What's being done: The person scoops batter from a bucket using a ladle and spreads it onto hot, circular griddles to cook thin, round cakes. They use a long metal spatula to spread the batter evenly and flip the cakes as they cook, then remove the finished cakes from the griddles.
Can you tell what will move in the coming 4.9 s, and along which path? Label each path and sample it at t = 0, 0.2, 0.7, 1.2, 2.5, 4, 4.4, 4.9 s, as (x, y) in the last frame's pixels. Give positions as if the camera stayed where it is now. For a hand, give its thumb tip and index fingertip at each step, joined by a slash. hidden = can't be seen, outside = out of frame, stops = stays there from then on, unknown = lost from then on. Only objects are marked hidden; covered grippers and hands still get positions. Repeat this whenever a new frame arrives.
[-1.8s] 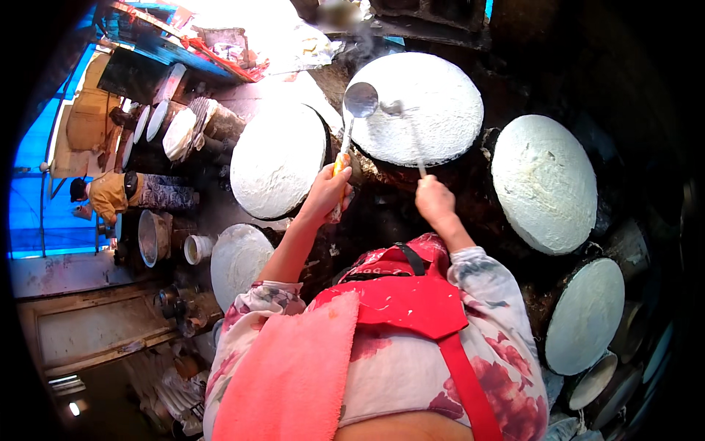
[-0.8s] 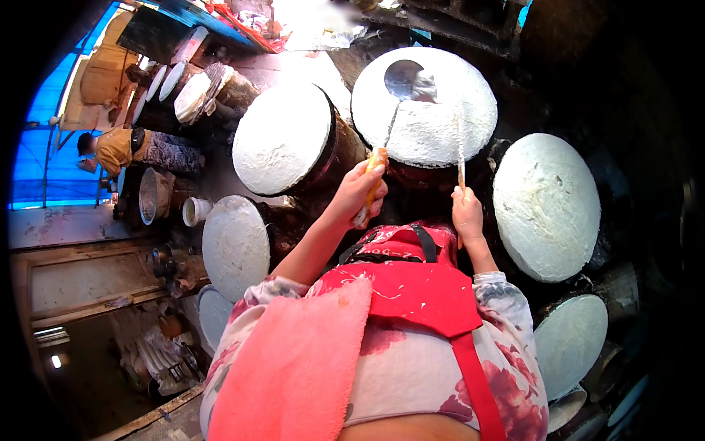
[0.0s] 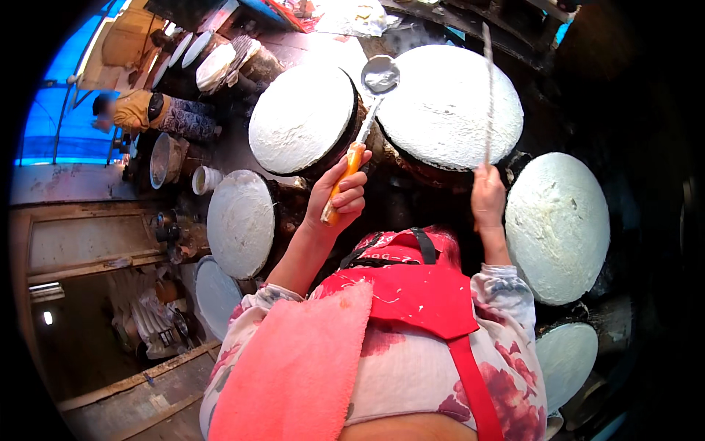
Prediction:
metal ladle with orange handle: (366, 126) (328, 132) (196, 215) (178, 279) (216, 334) (203, 330) (206, 326) (211, 340)
long metal spatula: (489, 110) (433, 158) (460, 152) (395, 169) (323, 261) (273, 163) (226, 173) (195, 220)
thin round cooked cake: (240, 224) (240, 224) (240, 224) (240, 224) (240, 224) (240, 224) (242, 225) (257, 222)
left hand: (342, 160)/(368, 154) (308, 164)/(334, 154) (197, 240)/(206, 228) (180, 291)/(186, 284) (222, 346)/(225, 340) (210, 341)/(212, 334) (214, 338)/(214, 328) (220, 352)/(219, 341)
right hand: (480, 166)/(480, 173) (447, 196)/(455, 203) (456, 181)/(462, 189) (420, 214)/(433, 218) (362, 297)/(375, 296) (303, 160)/(309, 149) (235, 151)/(239, 144) (214, 196)/(218, 193)

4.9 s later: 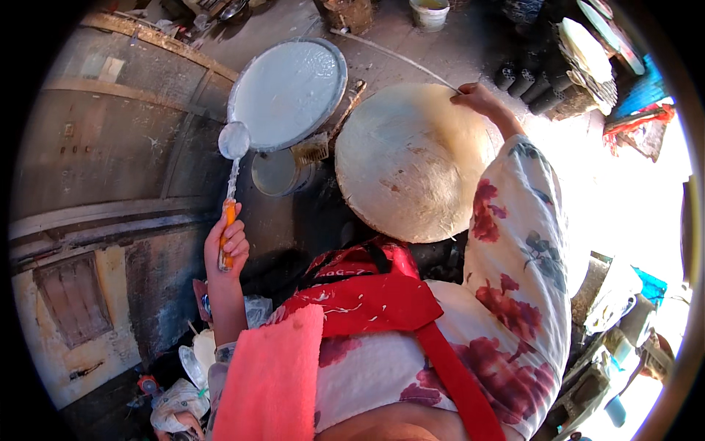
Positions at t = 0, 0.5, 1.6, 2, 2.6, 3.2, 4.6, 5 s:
metal ladle with orange handle: (231, 187) (233, 132) (293, 303) (326, 269) (338, 135) (254, 56) (169, 31) (201, 23)
long metal spatula: (405, 60) (517, 96) outside (268, 370) (376, 346) (334, 155) (232, 3) (373, 166)
thin round cooked cake: (416, 162) (416, 165) outside (232, 381) (275, 389) stops
left hand: (223, 216)/(238, 205) (219, 159)/(237, 151) (282, 251)/(283, 276) (306, 213)/(308, 240) (291, 118)/(310, 148) (246, 74)/(248, 75) (166, 45)/(178, 42) (189, 41)/(202, 40)
right hand: (451, 99)/(453, 98) (506, 145)/(509, 146) outside (220, 355)/(218, 358) (307, 323)/(304, 322) (323, 206)/(334, 224) (242, 26)/(249, 37) (380, 213)/(387, 227)

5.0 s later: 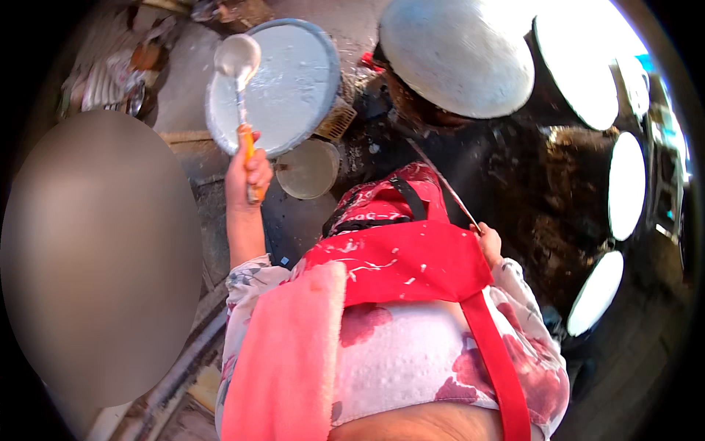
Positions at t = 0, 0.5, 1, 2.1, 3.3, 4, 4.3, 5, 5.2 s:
metal ladle with orange handle: (242, 112) (259, 111) (262, 103) (251, 114) (499, 62) (455, 25) (431, 20) (395, 24) (372, 35)
long metal spatula: (449, 190) (471, 137) (470, 143) (484, 158) (519, 112) (499, 68) (502, 61) (477, 35) (496, 45)
left hand: (240, 141)/(260, 135) (238, 129)/(261, 127) (239, 119)/(256, 120) (232, 134)/(248, 128) (489, 95)/(487, 79) (445, 57)/(438, 30) (428, 52)/(415, 28) (395, 63)/(379, 40) (379, 75)/(361, 52)
right hand: (472, 227)/(477, 234) (439, 130)/(434, 134) (436, 124)/(430, 129) (459, 161)/(448, 162) (501, 143)/(497, 139) (490, 108)/(489, 110) (499, 101)/(497, 105) (493, 86)/(492, 87) (510, 81)/(509, 80)

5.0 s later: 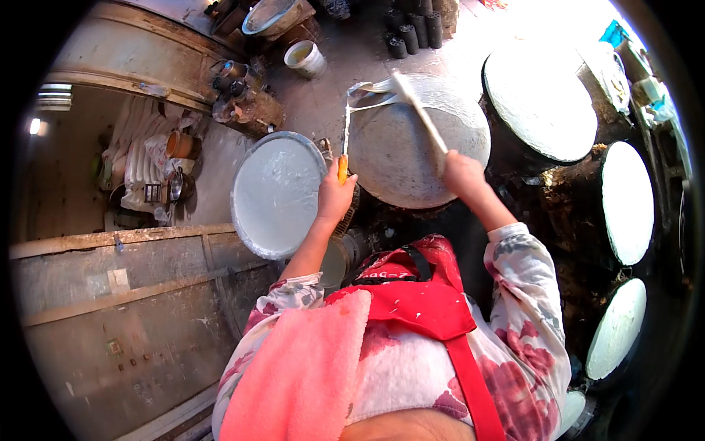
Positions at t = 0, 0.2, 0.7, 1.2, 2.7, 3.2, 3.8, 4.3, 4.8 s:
metal ladle with orange handle: (346, 139) (329, 156) (324, 175) (313, 204) (331, 217) (287, 222) (264, 247) (282, 246) (316, 240)
long metal spatula: (424, 117) (446, 119) (410, 116) (399, 151) (425, 198) (353, 197) (393, 209) (415, 220) (460, 210)
left hand: (353, 177)/(337, 158) (341, 192)/(325, 174) (338, 210)/(327, 195) (330, 237)/(319, 221) (333, 262)/(322, 239) (298, 264)/(296, 243) (277, 282)/(278, 269) (291, 281)/(294, 272) (320, 276)/(325, 268)
right hand: (453, 164)/(454, 165) (469, 152)/(469, 150) (450, 149)/(453, 148) (451, 173)/(452, 170) (460, 238)/(472, 242) (365, 235)/(368, 232) (394, 246)/(397, 247) (421, 258)/(421, 260) (472, 253)/(469, 255)

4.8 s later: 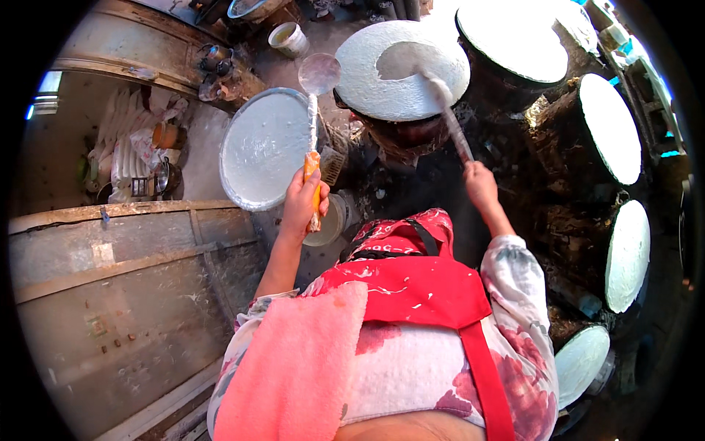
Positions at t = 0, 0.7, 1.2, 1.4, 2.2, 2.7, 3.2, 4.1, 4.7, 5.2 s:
metal ladle with orange handle: (313, 135) (353, 117) (345, 135) (335, 144) (336, 129) (331, 129) (332, 131) (343, 125) (353, 120) (339, 127)
long metal spatula: (452, 123) (466, 88) (464, 59) (427, 64) (458, 80) (433, 76) (437, 56) (426, 106) (416, 106) (430, 112)
left hand: (317, 172)/(321, 169) (349, 151)/(359, 151) (345, 169)/(354, 167) (336, 177)/(345, 174) (331, 158)/(345, 156) (329, 156)/(339, 157) (332, 160)/(341, 160) (349, 154)/(352, 155) (358, 149)/(358, 157) (345, 153)/(346, 159)
right hand: (469, 163)/(467, 170) (490, 124)/(492, 131) (491, 85)/(495, 92) (463, 87)/(465, 92) (475, 116)/(477, 122) (463, 120)/(465, 120) (472, 92)/(473, 92) (460, 141)/(460, 152) (450, 151)/(455, 156) (440, 144)/(443, 150)

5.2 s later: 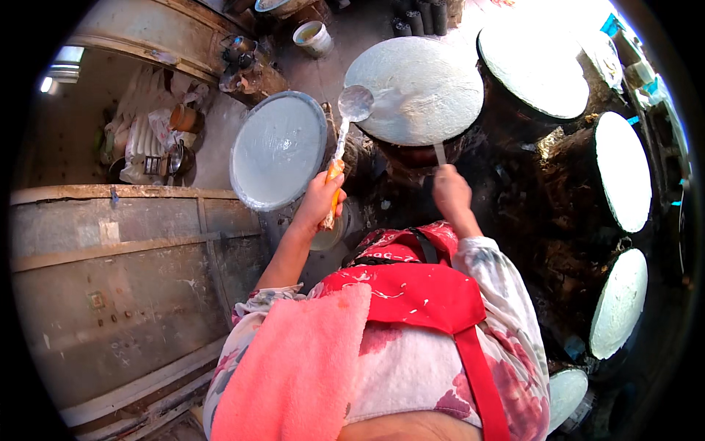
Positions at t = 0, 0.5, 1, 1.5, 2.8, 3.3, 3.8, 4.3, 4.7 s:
metal ladle with orange handle: (339, 148) (298, 161) (241, 168) (233, 213) (290, 162) (287, 195) (193, 183) (212, 203) (206, 210)
long metal spatula: (436, 138) (347, 136) (405, 133) (377, 113) (377, 156) (321, 190) (230, 149) (224, 132) (357, 151)
left hand: (342, 175)/(343, 180) (295, 186)/(308, 186) (238, 191)/(250, 183) (241, 229)/(246, 223) (287, 187)/(283, 182) (285, 205)/(290, 210) (192, 207)/(199, 208) (221, 217)/(230, 215) (214, 224)/(219, 221)
right hand: (441, 171)/(444, 177) (365, 185)/(373, 190) (423, 177)/(431, 180) (390, 153)/(405, 158) (386, 205)/(386, 218) (334, 212)/(334, 229) (252, 179)/(258, 201) (265, 172)/(277, 182) (378, 200)/(381, 216)

